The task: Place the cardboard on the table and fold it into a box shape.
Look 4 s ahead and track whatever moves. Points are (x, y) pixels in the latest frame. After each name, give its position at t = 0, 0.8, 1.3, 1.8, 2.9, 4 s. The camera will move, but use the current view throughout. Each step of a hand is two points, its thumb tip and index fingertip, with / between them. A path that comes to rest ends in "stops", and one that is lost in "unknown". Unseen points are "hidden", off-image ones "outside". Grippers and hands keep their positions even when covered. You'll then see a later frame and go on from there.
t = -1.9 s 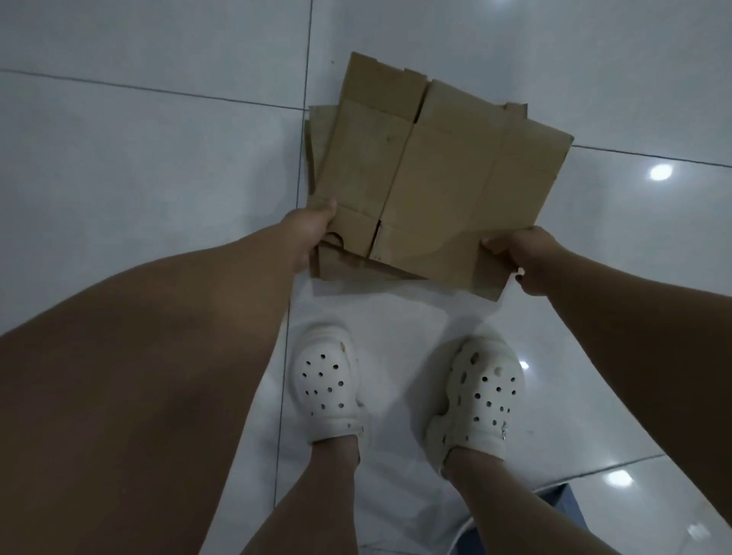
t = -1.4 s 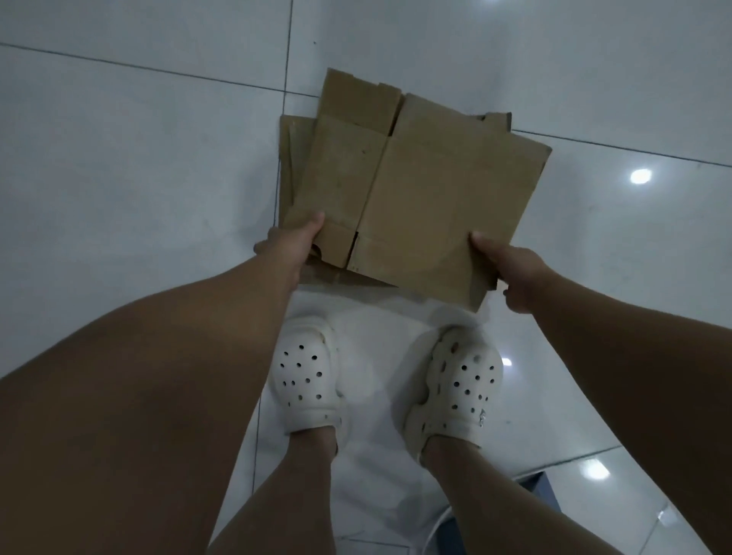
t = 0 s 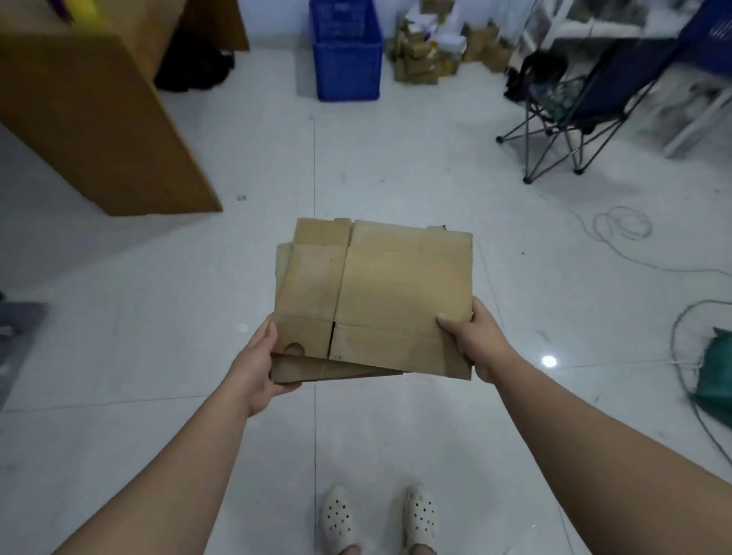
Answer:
brown cardboard box: (375, 298) (328, 300) (99, 352) outside outside outside
stack of flattened cardboard: (332, 366) (309, 316) (82, 371) outside outside outside
left hand: (272, 319)/(283, 309) (141, 434)/(148, 394) outside outside outside outside
right hand: (438, 315)/(448, 296) (454, 277)/(461, 238) (291, 313)/(286, 297) outside/(34, 334) outside/(33, 125) outside

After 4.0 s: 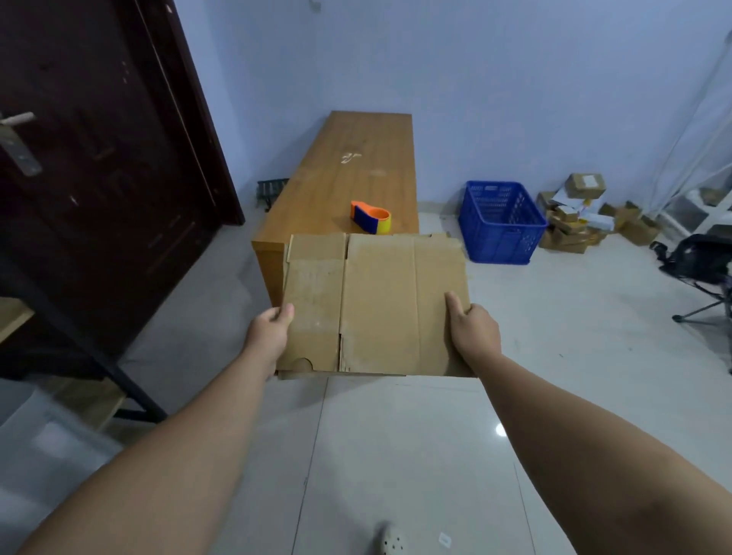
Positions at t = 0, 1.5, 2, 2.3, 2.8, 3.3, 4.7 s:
brown cardboard box: (375, 304) (331, 186) (321, 178) (322, 167) (320, 161) (329, 166) (340, 174)
stack of flattened cardboard: (371, 307) (326, 180) (319, 171) (320, 160) (317, 154) (325, 159) hidden
left hand: (289, 300)/(281, 304) (281, 181)/(276, 189) (278, 174)/(272, 182) (280, 163)/(273, 171) (281, 156)/(277, 164) (295, 160)/(291, 167) (319, 185)/(302, 175)
right hand: (451, 289)/(454, 315) (372, 176)/(379, 197) (359, 171)/(365, 186) (358, 163)/(361, 175) (351, 161)/(355, 169) (359, 169)/(366, 175) (366, 184)/(377, 186)

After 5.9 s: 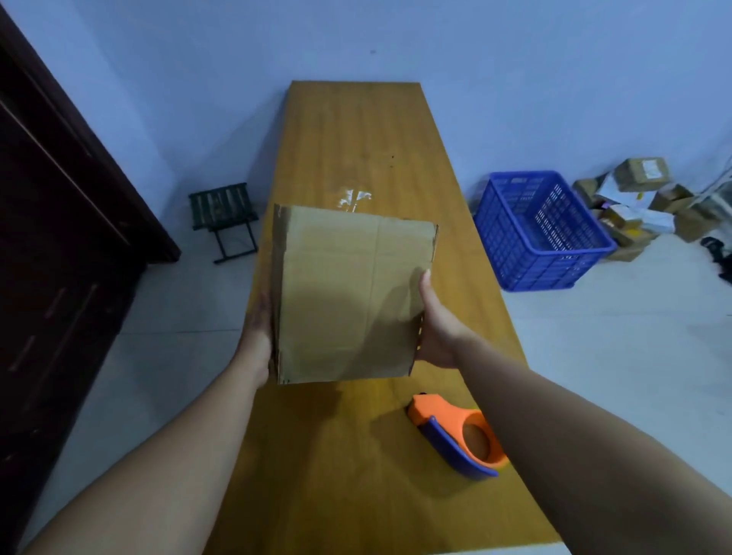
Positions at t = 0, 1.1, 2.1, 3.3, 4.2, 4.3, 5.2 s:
brown cardboard box: (352, 295) (344, 355) (335, 347) stops
left hand: (267, 285)/(284, 293) (265, 330)/(265, 287) (273, 337)/(244, 291) (301, 353)/(297, 322) (279, 334)/(238, 302) (278, 333)/(238, 300) (266, 324)/(252, 304)
right hand: (422, 267)/(393, 291) (396, 314)/(387, 302) (388, 271)/(391, 275) (405, 282)/(374, 307) (375, 326)/(395, 267) (375, 326)/(386, 279) (377, 313)/(379, 320)

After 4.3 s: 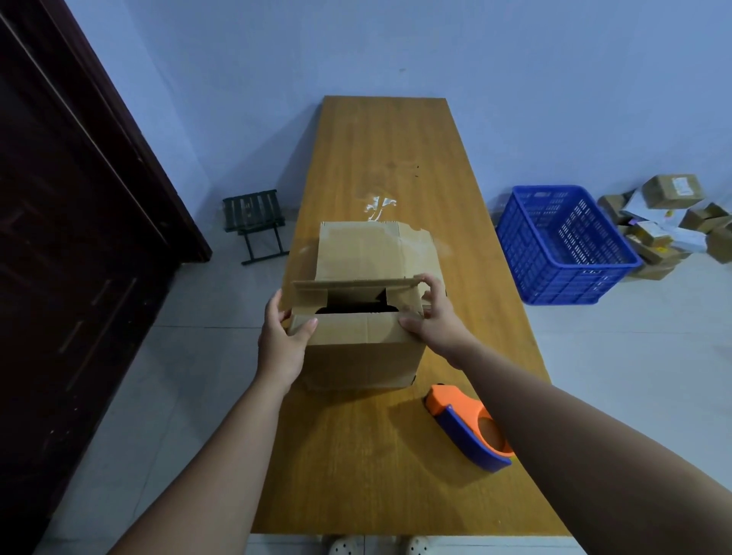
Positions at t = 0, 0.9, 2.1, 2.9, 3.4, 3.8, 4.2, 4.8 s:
brown cardboard box: (356, 332) (359, 333) (361, 338) (356, 339) (350, 322) (346, 354) (340, 361) (339, 378)
left hand: (312, 315)/(278, 285) (301, 307)/(289, 290) (301, 344)/(291, 311) (295, 340)/(319, 355) (323, 367)/(301, 319) (325, 407)/(294, 348) (329, 418)/(272, 340) (314, 452)/(273, 409)
right hand: (399, 314)/(411, 272) (401, 302)/(403, 310) (402, 319)/(412, 283) (399, 322)/(394, 284) (403, 369)/(424, 305) (392, 367)/(400, 368) (406, 336)/(405, 365) (391, 386)/(391, 378)

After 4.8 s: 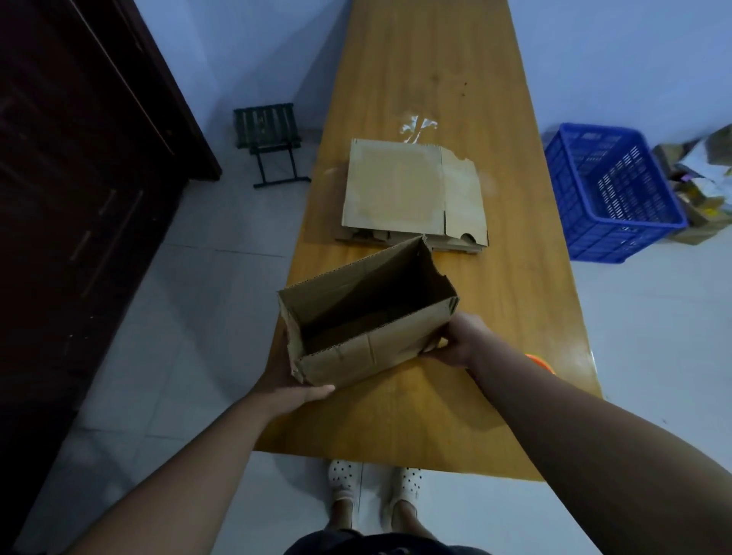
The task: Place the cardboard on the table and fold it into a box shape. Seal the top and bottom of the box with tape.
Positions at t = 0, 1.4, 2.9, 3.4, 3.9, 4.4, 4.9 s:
brown cardboard box: (368, 315) (387, 312) (392, 319) (390, 319) (396, 317) stops
orange and blue tape dispenser: (536, 365) (536, 365) (536, 365) (536, 365) (536, 365) (537, 376) (543, 381)
left hand: (340, 387)/(295, 339) (325, 288)/(312, 257) (357, 306)/(326, 274) (352, 320)/(356, 297) (374, 328)/(377, 307) stops
right hand: (424, 328)/(423, 320) (433, 259)/(437, 257) (434, 293)/(437, 270) (430, 290)/(424, 286) (482, 287)/(491, 287) (476, 365)/(492, 341) (473, 371)/(489, 339)

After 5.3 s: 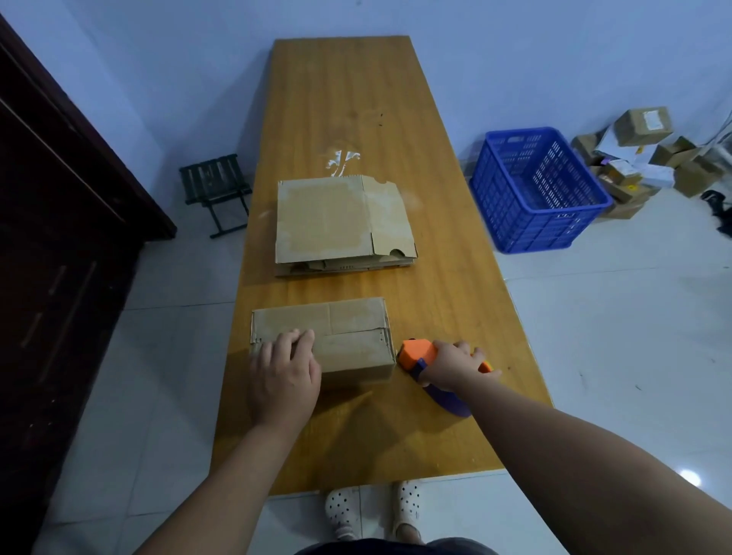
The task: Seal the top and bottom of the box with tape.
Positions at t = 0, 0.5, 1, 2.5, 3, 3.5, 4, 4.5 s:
brown cardboard box: (324, 340) (323, 341) (324, 340) (324, 343) (316, 349) (307, 364) stops
orange and blue tape dispenser: (441, 375) (442, 373) (439, 369) (437, 337) (163, 353) (89, 372) (117, 366) (105, 341)
left hand: (303, 359)/(304, 336) (304, 358)/(304, 336) (305, 352)/(306, 335) (304, 348)/(306, 335) (310, 342)/(312, 334) (274, 302)/(281, 304) (265, 314)/(277, 312) (267, 312)/(280, 305)
right hand: (420, 381)/(428, 344) (414, 372)/(427, 338) (403, 363)/(418, 342) (449, 298)/(426, 308) (328, 279)/(320, 274) (288, 297)/(282, 299) (292, 313)/(273, 286) (278, 336)/(287, 259)

